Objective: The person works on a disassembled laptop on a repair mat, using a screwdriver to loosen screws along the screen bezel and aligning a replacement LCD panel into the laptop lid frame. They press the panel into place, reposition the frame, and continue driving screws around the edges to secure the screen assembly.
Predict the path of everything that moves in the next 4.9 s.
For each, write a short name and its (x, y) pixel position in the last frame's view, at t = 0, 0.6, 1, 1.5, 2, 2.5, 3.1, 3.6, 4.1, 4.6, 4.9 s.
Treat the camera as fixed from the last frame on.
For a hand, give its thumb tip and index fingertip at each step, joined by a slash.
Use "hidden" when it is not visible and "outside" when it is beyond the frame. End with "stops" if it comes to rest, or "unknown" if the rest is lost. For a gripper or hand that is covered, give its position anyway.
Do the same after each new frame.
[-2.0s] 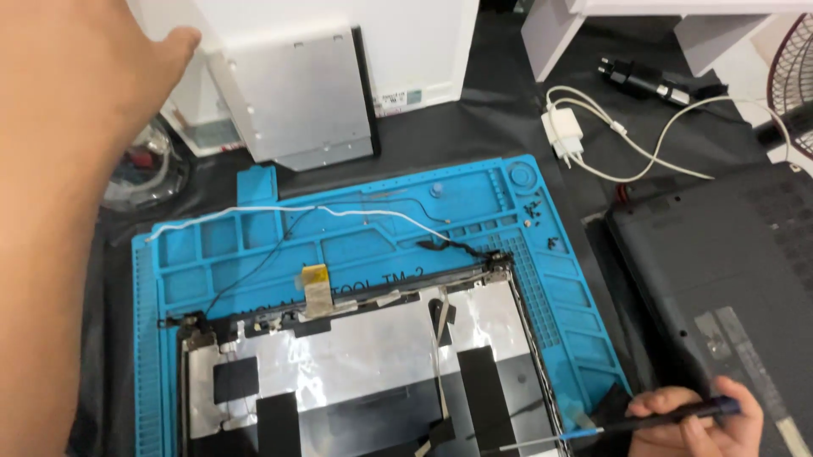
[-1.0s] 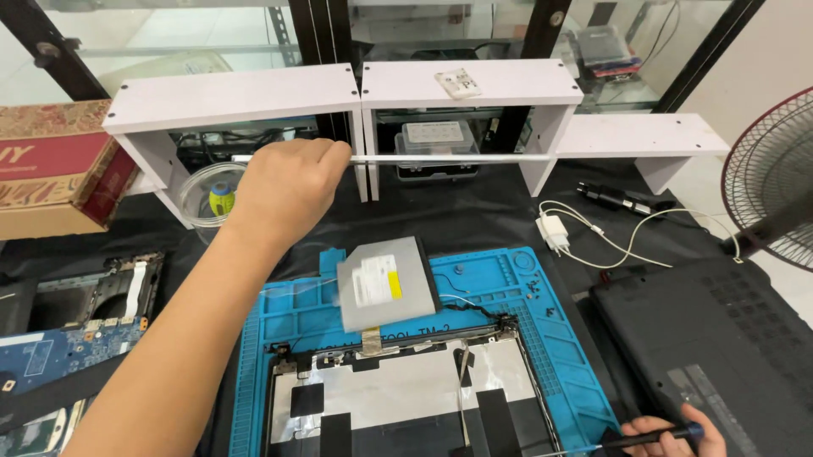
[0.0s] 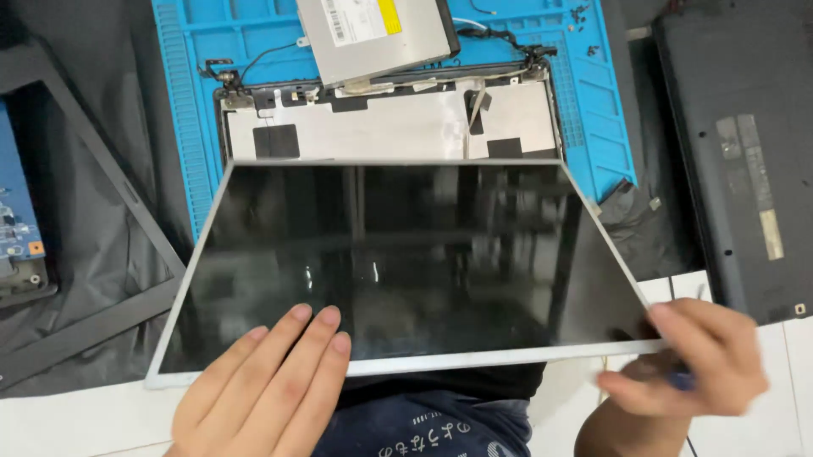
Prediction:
LCD panel: (400, 258) (401, 228) (410, 216) (413, 208) (407, 223) (411, 218) (418, 227) (427, 226) (433, 233) stops
blue-handled screwdriver: (680, 378) (667, 277) (671, 288) (541, 115) (444, 82) (368, 55) (392, 99) (378, 81) (377, 103) stops
display cable with yellow-taped connector: (362, 88) (362, 88) (362, 88) (362, 88) (362, 88) (311, 80) (336, 118) (345, 110) (354, 110) (343, 115) (339, 117)
left hand: (328, 354)/(339, 333) (339, 323)/(356, 306) (337, 307)/(351, 286) (331, 299)/(344, 275) (331, 312)/(337, 290) (330, 306)/(336, 281) (344, 318)/(345, 305) (346, 347)/(336, 290) (318, 103)/(320, 96) (323, 102)/(322, 106) (321, 97)/(322, 104)
right hand: (615, 343)/(666, 305) (593, 252)/(593, 254) (602, 267)/(591, 244) (496, 139)/(502, 68) unknown

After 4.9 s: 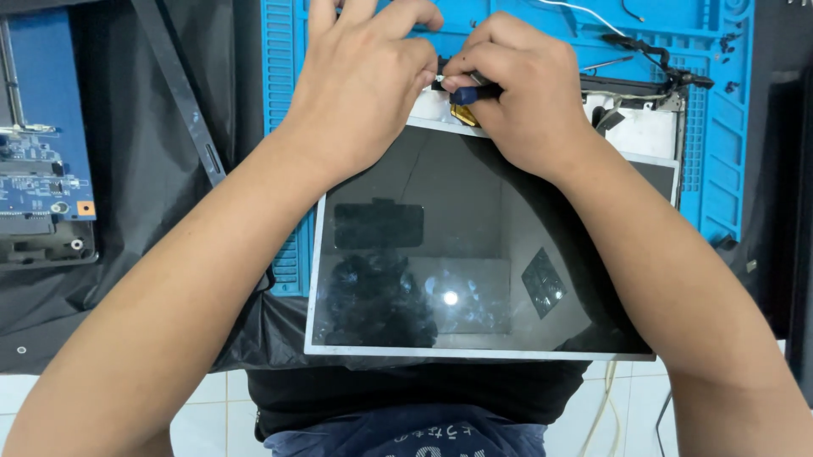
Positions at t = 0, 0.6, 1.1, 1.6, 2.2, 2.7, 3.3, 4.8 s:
left hand: (420, 70)/(417, 77) (425, 85)/(423, 84) (427, 89)/(423, 86) (429, 91)/(417, 89) (424, 81)/(422, 83) (417, 82)/(425, 80) (416, 79)/(411, 79) (411, 68)/(412, 69)

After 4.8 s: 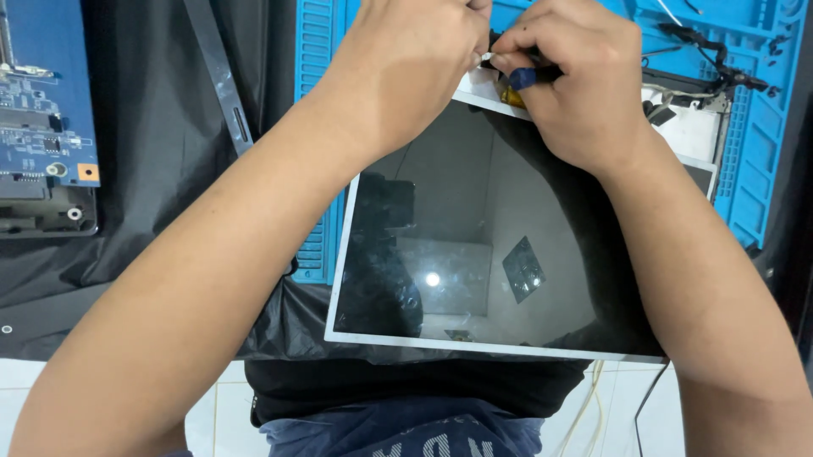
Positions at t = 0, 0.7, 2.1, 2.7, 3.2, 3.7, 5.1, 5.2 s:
blue-handled screwdriver: (533, 76) (521, 74) (517, 74) (612, 39) (798, 318) (672, 353) (673, 365) (746, 346)
display cable with yellow-taped connector: (511, 94) (505, 92) (506, 91) (558, 84) stops
left hand: (456, 40)/(458, 40) (467, 35)/(462, 35) (468, 43)/(463, 42) (463, 48)/(463, 50) (484, 142)/(482, 92) (498, 88)/(510, 58) (515, 108)/(539, 81) (509, 208)/(536, 147)
right hand: (516, 58)/(511, 56) (527, 64)/(502, 58) (516, 64)/(500, 55) (560, 61)/(575, 28) (633, 343)/(689, 272) (614, 345)/(635, 288) (628, 354)/(637, 301) (642, 359)/(647, 306)

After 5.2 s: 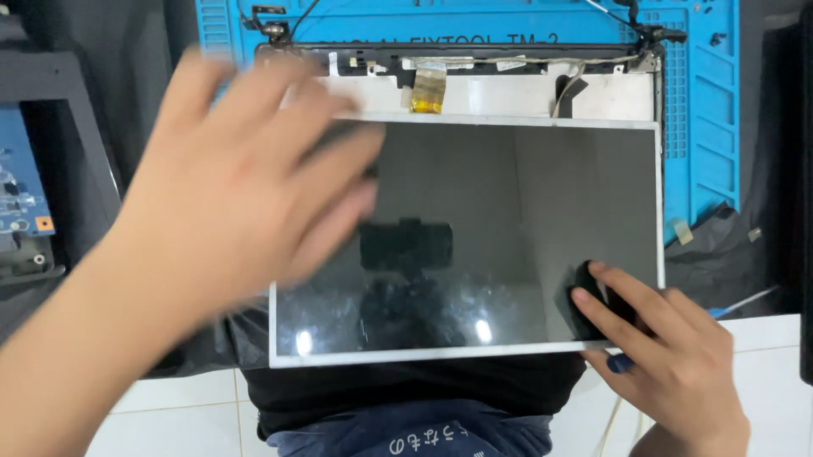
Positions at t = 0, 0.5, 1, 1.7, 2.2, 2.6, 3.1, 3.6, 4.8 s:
LCD panel: (467, 235) (481, 251) (512, 92) (500, 194) (471, 160) (478, 173) (469, 183) (460, 168) (488, 173)
blue-handled screwdriver: (692, 325) (671, 404) (718, 247) (670, 341) (754, 278) (732, 291) (731, 310) (703, 290) (709, 303)
left hand: (360, 204)/(364, 143) (270, 355)/(296, 305) (281, 116)/(319, 93) (385, 295)/(376, 176) (365, 305)/(387, 213) (345, 303)/(356, 257) (336, 298)/(341, 265) (349, 298)/(342, 255) (310, 320)/(285, 238)
right hand: (592, 348)/(581, 290) (699, 362)/(674, 327) (733, 180)/(712, 170) (662, 293)/(668, 270) (638, 250)/(615, 240) (632, 256)/(612, 248) (617, 273)/(603, 261) (587, 269)/(593, 240) (624, 300)/(666, 239)

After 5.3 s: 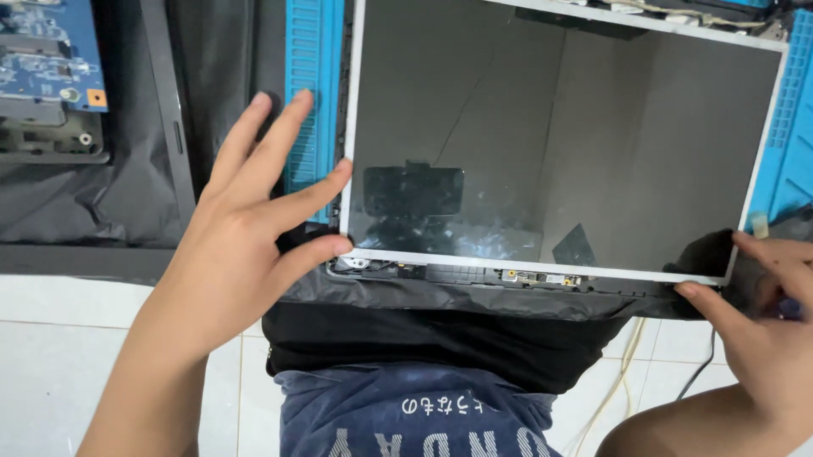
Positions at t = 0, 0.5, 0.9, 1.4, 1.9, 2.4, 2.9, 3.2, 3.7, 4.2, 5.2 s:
LCD panel: (556, 143) (558, 142) (548, 140) (539, 147) (527, 146) (532, 142) (570, 144) (583, 143) (583, 141) (594, 140) (585, 135)
blue-handled screwdriver: (790, 308) (780, 289) (765, 278) (753, 283) (774, 332) (749, 317) (722, 319) (717, 323) (711, 309) (696, 289) (716, 291)
thin white antenna wire: hidden hidden hidden hidden (690, 308) (690, 308) (690, 308) (685, 304) (685, 301) (684, 296) (682, 286)
left hand: (347, 250)/(348, 171) (355, 253)/(346, 159) (346, 243)/(345, 155) (370, 225)/(351, 141) (594, 344)/(647, 272) (661, 321)/(752, 253) (660, 319)/(706, 249) (659, 299)/(705, 257) (668, 291)/(708, 254) (664, 287)/(714, 260) (658, 295)/(719, 253)
right hand: (683, 289)/(733, 243) (673, 284)/(748, 215) (680, 270)/(746, 219) (673, 282)/(732, 220) (705, 293)/(756, 249) (669, 316)/(731, 250) (661, 315)/(703, 278) (670, 315)/(701, 294) (669, 302)/(703, 299) (657, 289)/(691, 276) (680, 290)/(698, 272)

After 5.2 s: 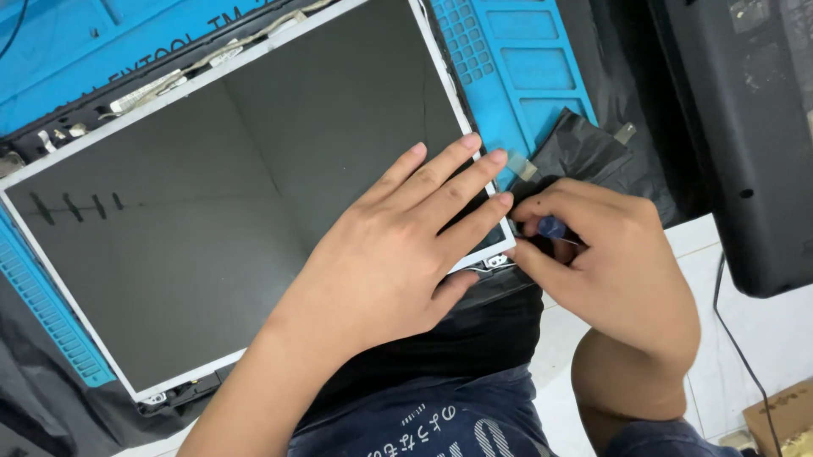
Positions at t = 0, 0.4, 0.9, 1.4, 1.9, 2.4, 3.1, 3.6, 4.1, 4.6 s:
LCD panel: (252, 188) (256, 189) (255, 190) (262, 186) (253, 189) (247, 185) (235, 177) (246, 179) (256, 171) (242, 184)
blue-handled screwdriver: (553, 228) (534, 262) (527, 260) (534, 225) (560, 234) (559, 244) (534, 247) (535, 257) (585, 271) (561, 305)
thin white antenna wire: (514, 241) (514, 252) (510, 255) (516, 233) (523, 209) (519, 209) (498, 232) (498, 244) (518, 247) (507, 253)
left hand: (469, 279)/(501, 204) (458, 269)/(500, 200) (458, 279)/(498, 207) (454, 265)/(501, 204) (451, 272)/(497, 208) (447, 253)/(454, 214) (463, 282)/(453, 151) (424, 156)/(394, 21) (430, 181)/(432, 82) (436, 313)/(443, 200)
right hand: (516, 247)/(525, 216) (505, 240)/(518, 223) (510, 248)/(517, 222) (514, 236)/(516, 206) (524, 215)/(535, 215) (519, 212)/(532, 211) (503, 223)/(515, 207) (508, 228)/(518, 208) (519, 262)/(519, 214) (519, 254)/(510, 234)

